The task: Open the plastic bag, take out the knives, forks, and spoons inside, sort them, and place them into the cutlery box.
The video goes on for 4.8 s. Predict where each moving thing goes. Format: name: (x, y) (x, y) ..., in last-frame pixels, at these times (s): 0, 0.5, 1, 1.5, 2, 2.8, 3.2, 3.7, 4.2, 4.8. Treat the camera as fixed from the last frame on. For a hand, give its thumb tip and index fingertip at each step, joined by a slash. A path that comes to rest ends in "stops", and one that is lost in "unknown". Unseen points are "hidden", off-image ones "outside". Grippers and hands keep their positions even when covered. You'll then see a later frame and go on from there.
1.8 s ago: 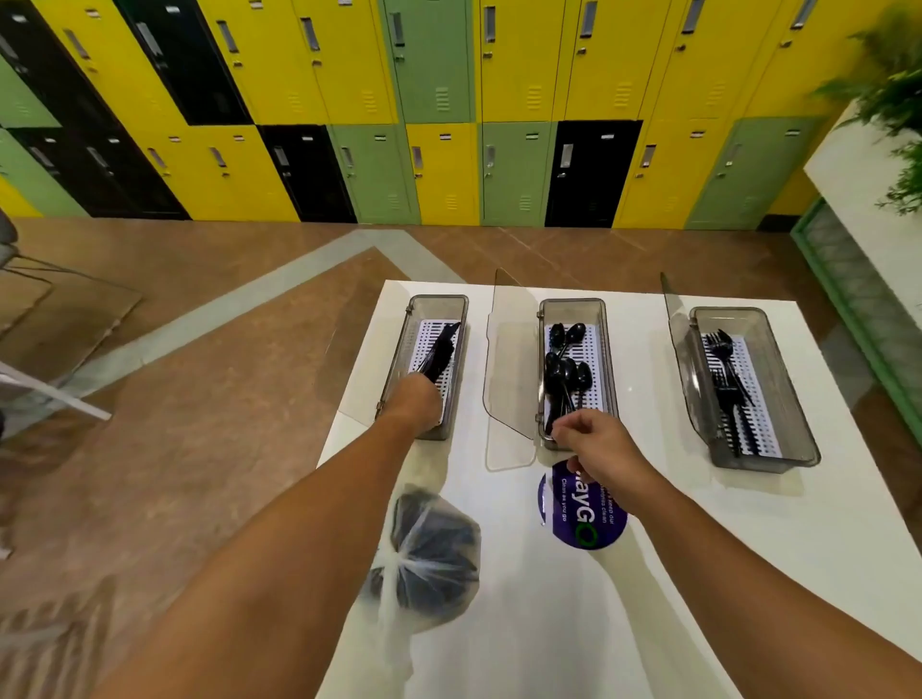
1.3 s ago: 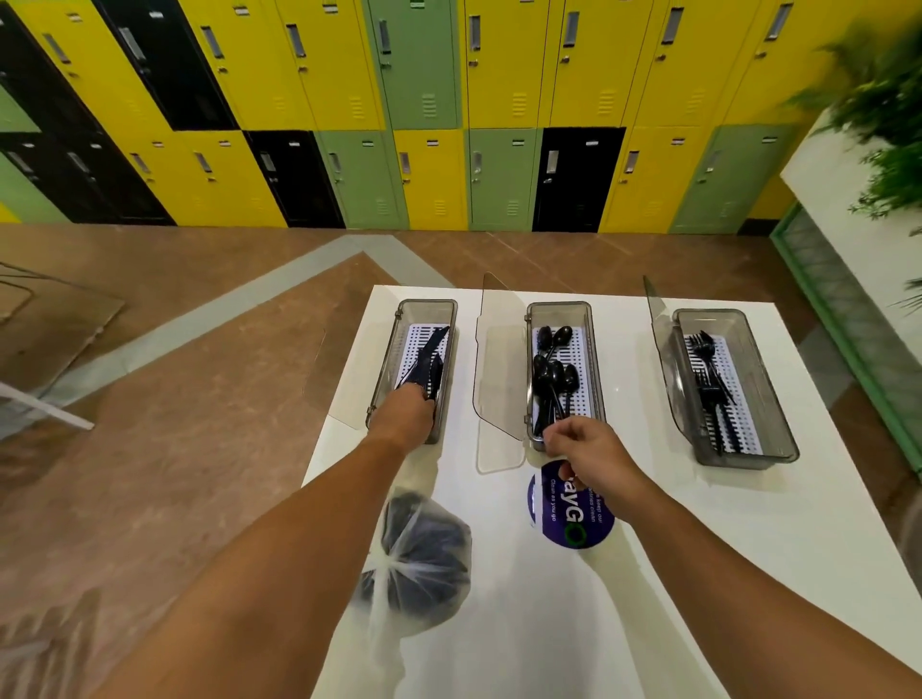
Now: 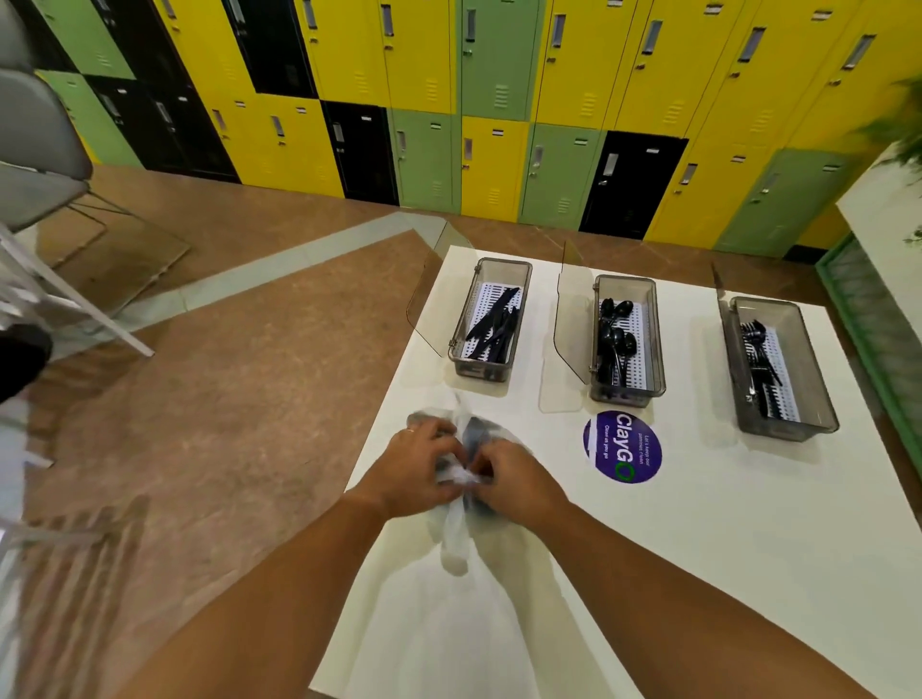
translucent plastic bag: (461, 468) (550, 491) (642, 488) (650, 478) (638, 482) (615, 482) (626, 486) (630, 486) (635, 486) (637, 496)
left hand: (468, 488)/(464, 463) (547, 462)/(539, 462) (607, 439)/(605, 437) (641, 426)/(637, 435) (673, 417)/(659, 415) (647, 407)/(659, 393) (622, 416)/(653, 418) (614, 441)/(642, 406) (624, 438)/(658, 407) (615, 437)/(645, 405)
right hand: (463, 478)/(470, 478) (581, 474)/(565, 471) (736, 479)/(734, 481) (748, 455)/(745, 474) (706, 440)/(697, 422) (670, 466)/(663, 476) (679, 478)/(665, 451) (698, 473)/(695, 464) (649, 448)/(649, 441) (613, 452)/(610, 442)

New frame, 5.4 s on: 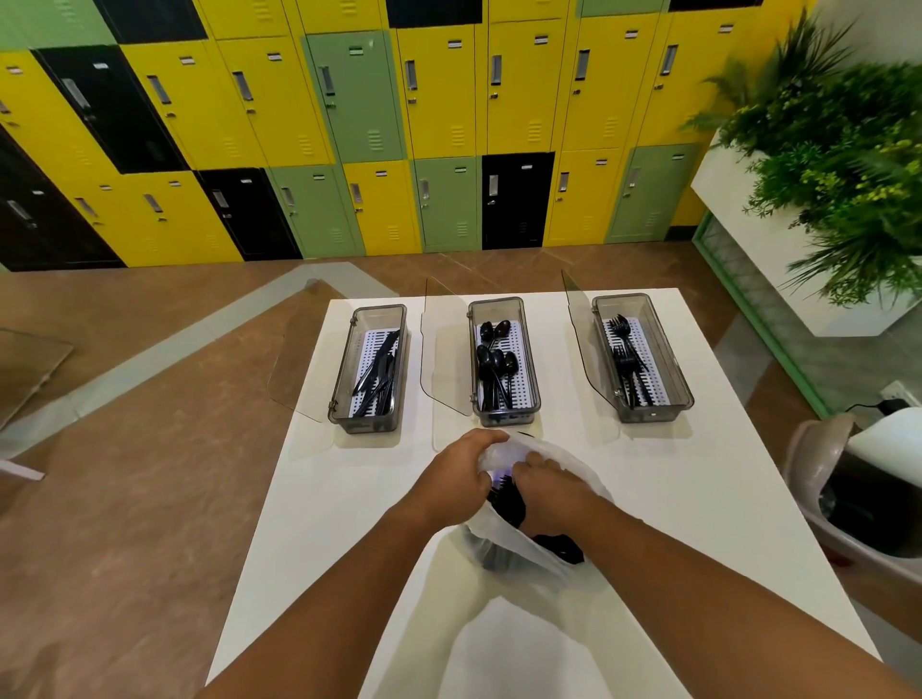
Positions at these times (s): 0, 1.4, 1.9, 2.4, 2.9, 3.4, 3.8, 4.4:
translucent plastic bag: (524, 522) (530, 524) (526, 538) (529, 536) (534, 540) stops
bunch of mixed black plastic cutlery: hidden (521, 493) (515, 503) (515, 490) (548, 441) (554, 413) (545, 399) (557, 404)
left hand: (475, 475)/(503, 436) (465, 470)/(493, 438) (472, 465)/(503, 432) (441, 455)/(472, 461) (484, 485)/(506, 475) (550, 449)/(534, 415) (552, 438)/(540, 394) (564, 438)/(560, 388)
right hand: (512, 524)/(516, 470) (545, 496)/(522, 480) (514, 518)/(506, 506) (511, 506)/(501, 496) (531, 446)/(527, 442) (540, 410)/(536, 402) (533, 393)/(531, 394) (541, 409)/(540, 394)

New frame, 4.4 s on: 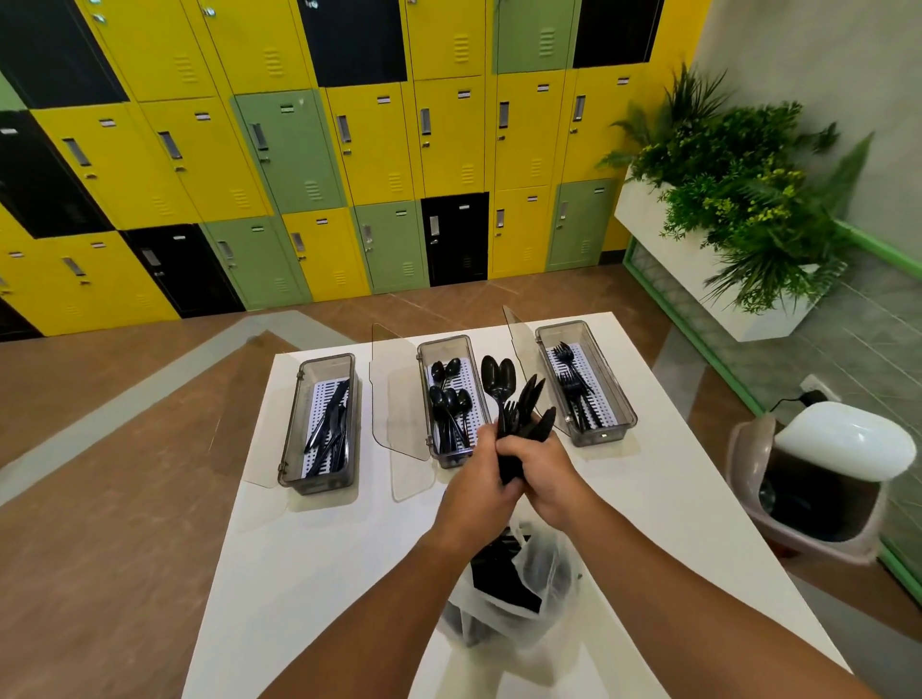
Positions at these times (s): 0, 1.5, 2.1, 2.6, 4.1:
bunch of mixed black plastic cutlery: (509, 440) (486, 475) (426, 450) (409, 460) (482, 458)
few black plastic spoons: hidden (510, 442) (509, 392) (476, 421) hidden
left hand: (518, 474)/(509, 424) (517, 462)/(515, 465) (454, 426)/(457, 431) (435, 432)/(435, 432) (510, 444)/(523, 444)
right hand: (494, 447)/(491, 432) (512, 424)/(505, 444) (519, 353)/(507, 363) (463, 414)/(458, 415) (511, 409)/(504, 413)

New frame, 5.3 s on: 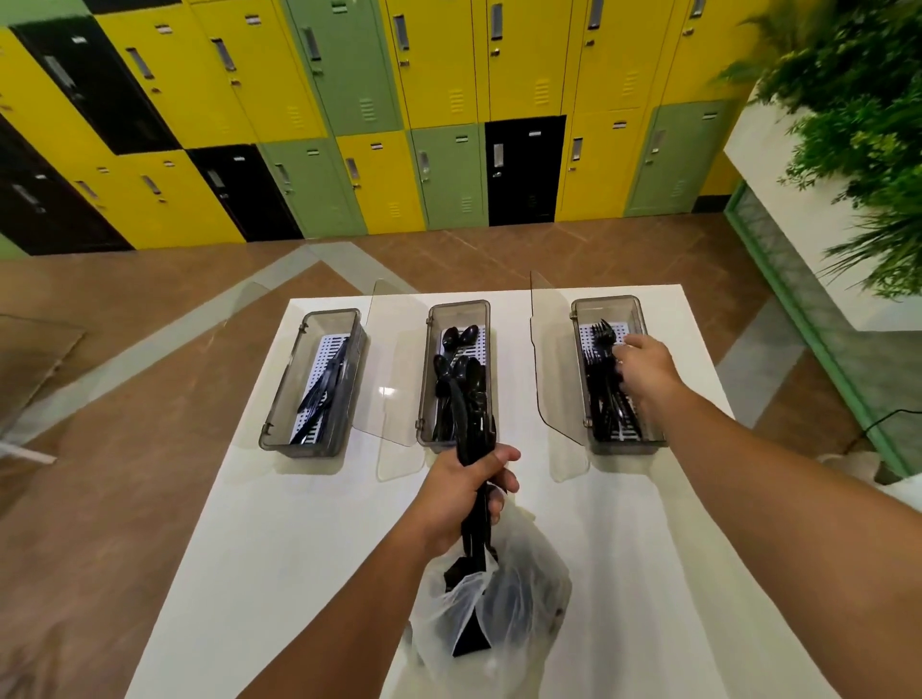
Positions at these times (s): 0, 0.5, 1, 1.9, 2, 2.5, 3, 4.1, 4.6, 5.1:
bunch of mixed black plastic cutlery: (474, 464) (452, 469) (409, 484) (419, 467) (429, 462) (446, 443) (448, 444) (402, 467) (338, 441) (360, 466)
few black plastic forks: (614, 378) (590, 392) (590, 392) hidden hidden hidden hidden hidden hidden hidden
black plastic fork: hidden hidden hidden (540, 405) (586, 404) (615, 398) (610, 387) hidden hidden hidden
black plastic fork: hidden hidden hidden hidden hidden hidden hidden hidden (341, 403) (380, 425)
left hand: (508, 449)/(516, 457) (492, 467)/(497, 473) (447, 485)/(462, 491) (450, 465)/(466, 480) (461, 457)/(474, 471) (474, 438)/(488, 450) (479, 443)/(492, 455) (439, 457)/(459, 462) (360, 394)/(378, 392) (395, 426)/(411, 430)
right hand: (614, 348)/(618, 339) (608, 410)/(596, 404) (423, 446)/(422, 469) (568, 364)/(541, 371) (601, 353)/(574, 361) (613, 392)/(619, 375) (612, 390)/(614, 371) (486, 351)/(464, 361) (454, 379)/(448, 380) (387, 380)/(389, 401)

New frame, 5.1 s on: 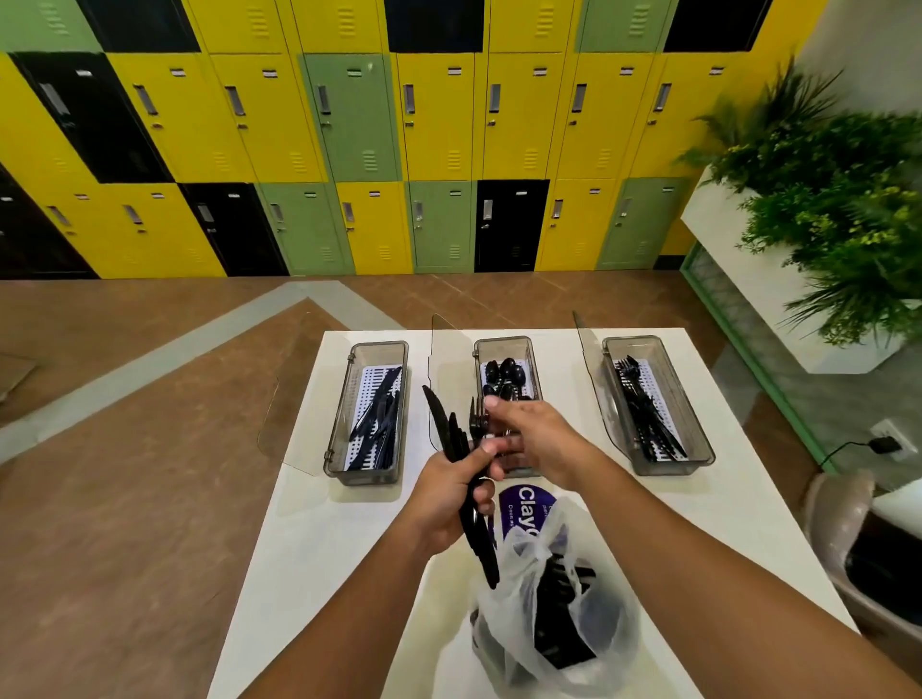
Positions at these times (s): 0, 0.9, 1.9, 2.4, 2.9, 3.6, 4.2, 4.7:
bunch of mixed black plastic cutlery: (464, 483) (472, 501) (470, 502) (435, 517) (355, 544) (377, 529) (464, 515) (501, 464)
black plastic fork: (478, 444) (646, 402) hidden hidden hidden hidden hidden hidden
black plastic knife: hidden hidden (487, 443) (482, 417) (390, 454) hidden hidden hidden
left hand: (499, 444)/(509, 448) (498, 462)/(499, 480) (506, 464)/(512, 466) (449, 462)/(467, 471) (361, 485)/(383, 489) (386, 476)/(408, 483) (503, 485)/(499, 478) (485, 454)/(508, 489)
right hand: (484, 402)/(478, 422) (641, 372)/(633, 384) (480, 436)/(481, 449) (490, 381)/(477, 387) (385, 438)/(369, 439) (389, 410)/(374, 406) (467, 458)/(453, 450) (514, 424)/(514, 383)

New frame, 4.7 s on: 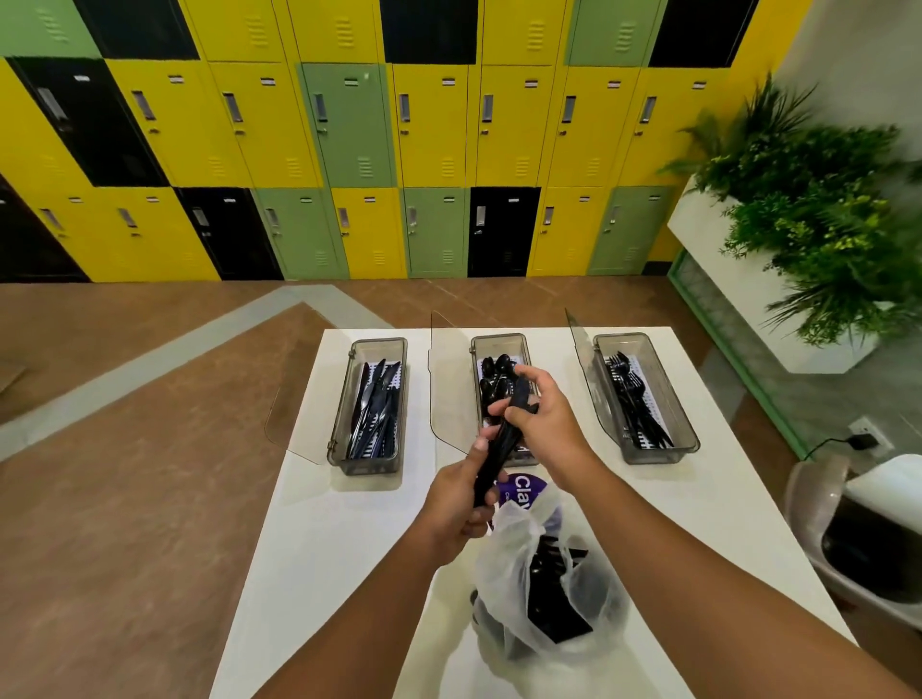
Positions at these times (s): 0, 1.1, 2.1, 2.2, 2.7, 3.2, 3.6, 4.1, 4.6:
translucent plastic bag: (549, 581) (549, 581) (549, 581) (549, 581) (547, 571) (547, 579) (552, 583) (550, 594) (553, 605)
bunch of mixed black plastic cutlery: (500, 447) (368, 400) (372, 409) stops
bunch of mixed black plastic cutlery: hidden hidden hidden hidden hidden hidden (538, 576) (573, 520) (601, 421)
left hand: (485, 436)/(507, 470) (357, 414)/(373, 428) (429, 434)/(424, 474) (487, 473)/(475, 492) (520, 534)/(523, 515) (517, 535)/(523, 511) (513, 530)/(526, 505) (510, 528)/(512, 502) (537, 611)/(531, 572)
right hand: (511, 410)/(511, 371) (470, 441)/(475, 424) (510, 437)/(523, 468) (520, 451)/(535, 487) (568, 568)/(571, 563) (538, 584)/(553, 546) (549, 594)/(549, 574) (573, 572)/(562, 557) (578, 426)/(576, 432)

